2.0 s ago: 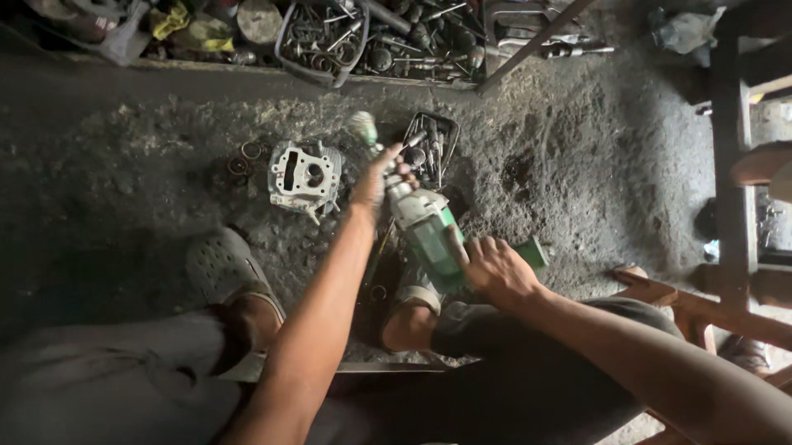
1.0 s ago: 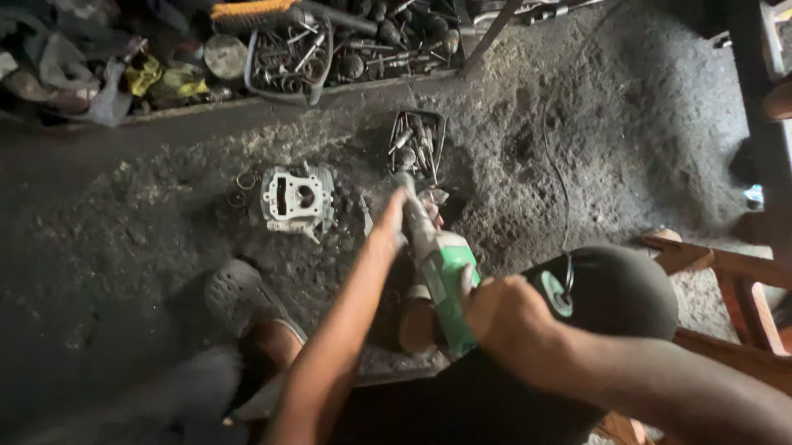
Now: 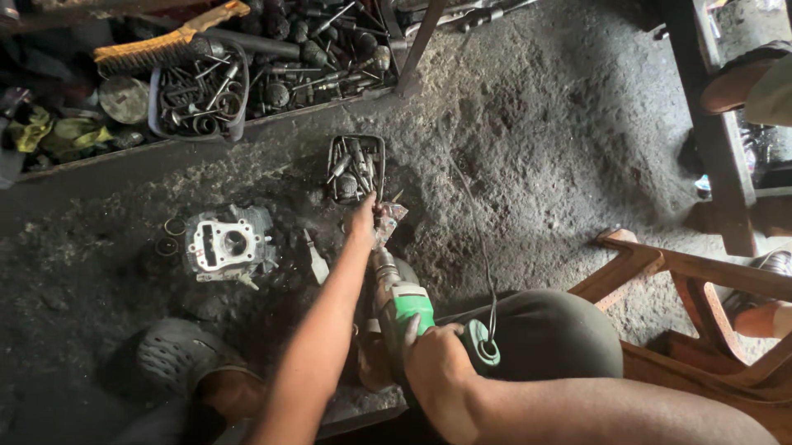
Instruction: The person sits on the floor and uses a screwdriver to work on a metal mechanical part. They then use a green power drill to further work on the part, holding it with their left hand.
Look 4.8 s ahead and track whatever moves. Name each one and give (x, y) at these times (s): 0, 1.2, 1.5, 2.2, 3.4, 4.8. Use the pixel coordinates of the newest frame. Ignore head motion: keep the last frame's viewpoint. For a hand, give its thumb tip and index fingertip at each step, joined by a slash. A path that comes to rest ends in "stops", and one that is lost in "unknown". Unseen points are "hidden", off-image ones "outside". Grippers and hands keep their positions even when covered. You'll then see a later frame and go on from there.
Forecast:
green power drill: (407, 316) (389, 313) (388, 312) (387, 315) (373, 341) (353, 215)
metal cylinder head: (228, 245) (228, 245) (228, 245) (228, 245) (247, 242) (226, 255)
small metal grinding bit: hidden hidden hidden hidden (288, 304) (247, 258)
left hand: (376, 184)/(380, 197) (350, 238)/(357, 244) (347, 239)/(358, 242) (369, 253)/(369, 263) (233, 195)/(218, 220) (240, 213)/(221, 231)
right hand: (427, 370)/(413, 325) (428, 372)/(396, 331) (421, 367)/(405, 343) (420, 362)/(413, 352) (427, 361)/(361, 306) (387, 253)/(381, 226)

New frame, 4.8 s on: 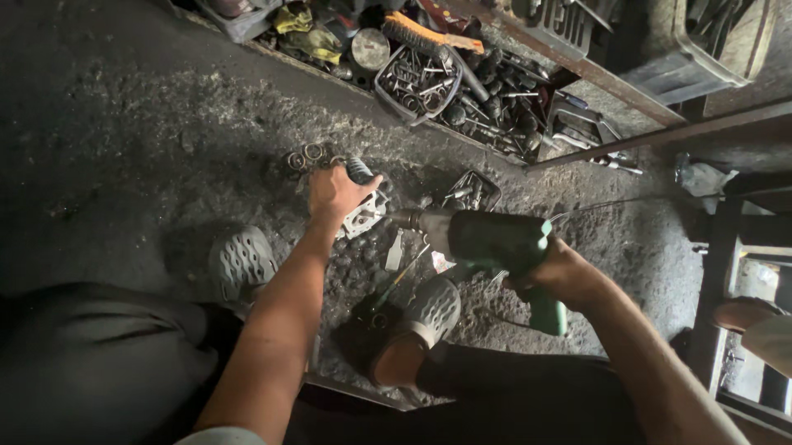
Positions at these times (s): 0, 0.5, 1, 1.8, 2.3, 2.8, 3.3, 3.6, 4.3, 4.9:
green power drill: (493, 240) (478, 257) (430, 302) (497, 233) (438, 289) (470, 247) (493, 244) (479, 247) (435, 293) (441, 300)
metal cylinder head: (361, 204) (363, 205) (365, 208) (362, 208) (363, 208) (361, 210) (349, 204) (342, 197) (345, 188) (369, 186)
small metal grinding bit: (385, 218) hidden hidden (387, 219) (383, 219) (379, 219) (367, 211) (361, 202) (366, 198) (385, 195)
left hand: (381, 180)/(348, 181) (382, 181)/(342, 179) (385, 186)/(342, 176) (380, 184)/(344, 180) (379, 185)/(342, 176) (378, 184)/(346, 187) (366, 171)/(325, 168) (366, 163)/(322, 156) (375, 157)/(334, 135) (393, 152)/(355, 135)
right hand: (508, 282)/(504, 260) (502, 297)/(504, 257) (458, 338)/(452, 270) (517, 270)/(513, 256) (486, 334)/(460, 267) (491, 288)/(480, 240) (507, 284)/(500, 267) (492, 289)/(493, 254) (459, 316)/(440, 291) (465, 328)/(444, 296)

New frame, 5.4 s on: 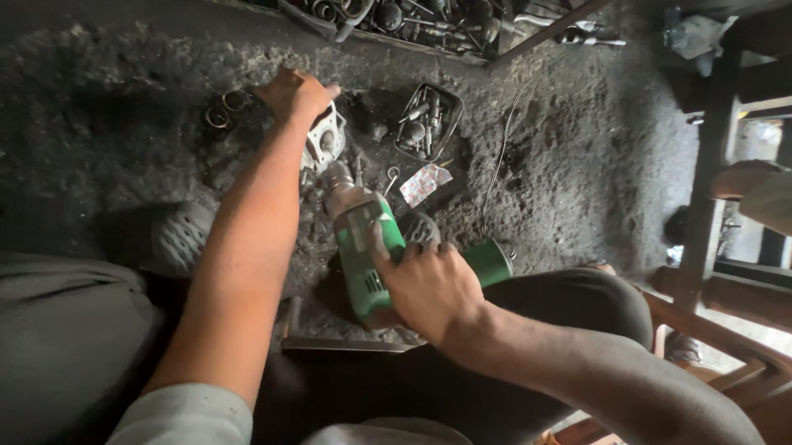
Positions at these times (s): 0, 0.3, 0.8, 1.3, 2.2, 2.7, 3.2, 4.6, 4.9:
green power drill: (371, 247) (369, 218) (420, 160) (394, 216) (439, 177) (395, 217) (402, 227) (395, 183) (434, 173)
metal cylinder head: (324, 136) (312, 148) (302, 152) (299, 152) (288, 139) (280, 133) (284, 128) (292, 150) (294, 148)
small metal grinding bit: (329, 148) (316, 165) (315, 167) (313, 170) (310, 145) (307, 139) (313, 136) (322, 168) (329, 169)
left hand: (340, 88)/(298, 74) (336, 114)/(290, 98) (330, 126)/(283, 107) (326, 118)/(279, 112) (307, 94)/(254, 84) (296, 84)/(246, 81) (309, 83)/(257, 71) (320, 115)/(271, 106) (318, 113)/(267, 101)
right hand: (380, 316)/(381, 222) (426, 258)/(403, 188) (459, 207)/(459, 177) (447, 260)/(425, 202) (462, 229)/(457, 221) (445, 223)/(407, 179) (422, 250)/(397, 219) (446, 225)/(432, 189) (455, 215)/(448, 214)

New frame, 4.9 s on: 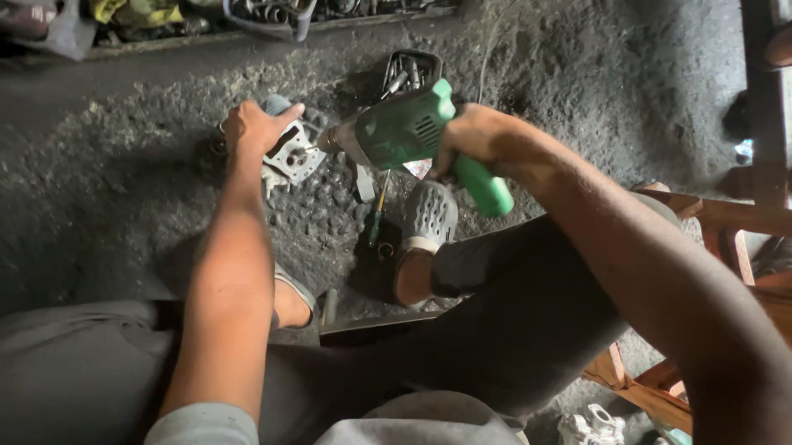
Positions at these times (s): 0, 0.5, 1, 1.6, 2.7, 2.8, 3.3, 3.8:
green power drill: (403, 129) (404, 156) (369, 179) (372, 169) (334, 263) (340, 261) (314, 267) (332, 204)
small metal grinding bit: (302, 153) (296, 155) (269, 153) (270, 159) (274, 169) (274, 167) (271, 169) hidden
right hand: (435, 163)/(431, 166) (437, 209)/(430, 166) (416, 204)/(400, 143) (402, 144)/(350, 164) (358, 294)/(329, 250) (361, 300)/(329, 260) (332, 300)/(311, 254) (392, 222)/(366, 182)

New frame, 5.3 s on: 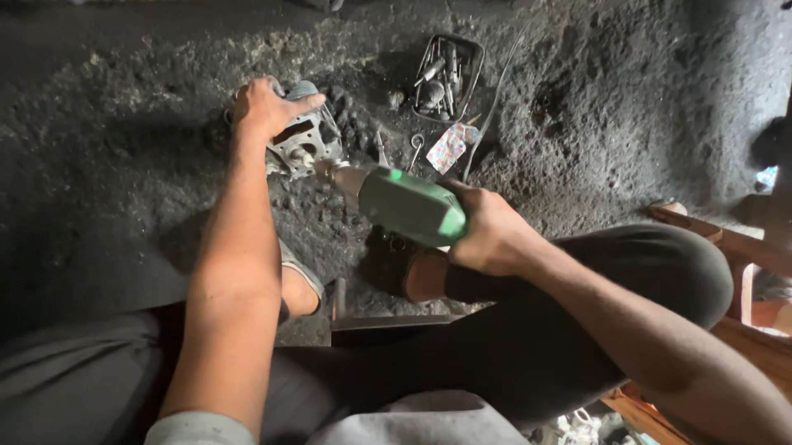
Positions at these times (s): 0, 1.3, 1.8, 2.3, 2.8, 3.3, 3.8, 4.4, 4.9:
green power drill: (411, 206) (383, 234) (387, 226) (382, 240) (333, 262) (353, 138) (422, 99) (363, 209) (365, 237)
metal cylinder head: (302, 140) (299, 130) (299, 129) (298, 130) (304, 135) (291, 142) (299, 134) (285, 123) (282, 126)
small metal grinding bit: (307, 158) (303, 152) (303, 151) (303, 152) (301, 169) (307, 153) (312, 140) (290, 131) (300, 132)
left hand: (319, 103)/(275, 98) (315, 88)/(270, 91) (315, 88)/(268, 89) (314, 88)/(266, 81) (322, 99)/(275, 87) (317, 97)/(277, 100) (313, 91)/(271, 89) (292, 69)/(236, 72) (287, 75)/(239, 86)
right hand: (446, 245)/(441, 181) (405, 275)/(372, 241) (411, 262)/(371, 232) (402, 287)/(369, 254) (364, 309)/(351, 253) (407, 161)/(401, 156) (466, 123)/(454, 113) (420, 236)/(393, 170) (406, 278)/(385, 203)

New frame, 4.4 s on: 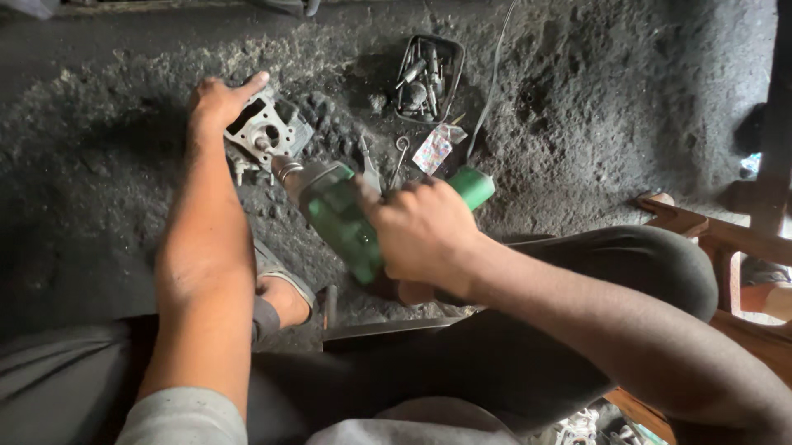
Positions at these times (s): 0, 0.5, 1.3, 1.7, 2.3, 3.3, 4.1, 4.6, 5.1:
green power drill: (344, 220) (348, 248) (398, 149) (354, 263) (401, 164) (389, 193) (400, 213) (403, 220) (386, 215)
metal cylinder head: (265, 131) (262, 134) (279, 145) (298, 151) (294, 154) (286, 152) (274, 130) (295, 113) (296, 112)
small metal grinding bit: (264, 145) (274, 144) (288, 157) hidden hidden hidden (288, 142) (307, 127) (341, 117)
left hand: (269, 76)/(211, 81) (263, 82)/(216, 95) (288, 98)/(233, 97) (303, 118)/(256, 125) (300, 113)/(255, 123) (287, 121)/(241, 120) (286, 86)/(232, 83) (302, 66)/(243, 46) (284, 57)/(237, 59)
right hand: (403, 244)/(373, 179) (392, 286)/(366, 212) (451, 191)/(445, 176) (395, 302)/(384, 217) (448, 208)/(440, 195) (433, 224)/(415, 183) (445, 224)/(401, 195) (433, 251)/(404, 214) (419, 245)/(400, 192)

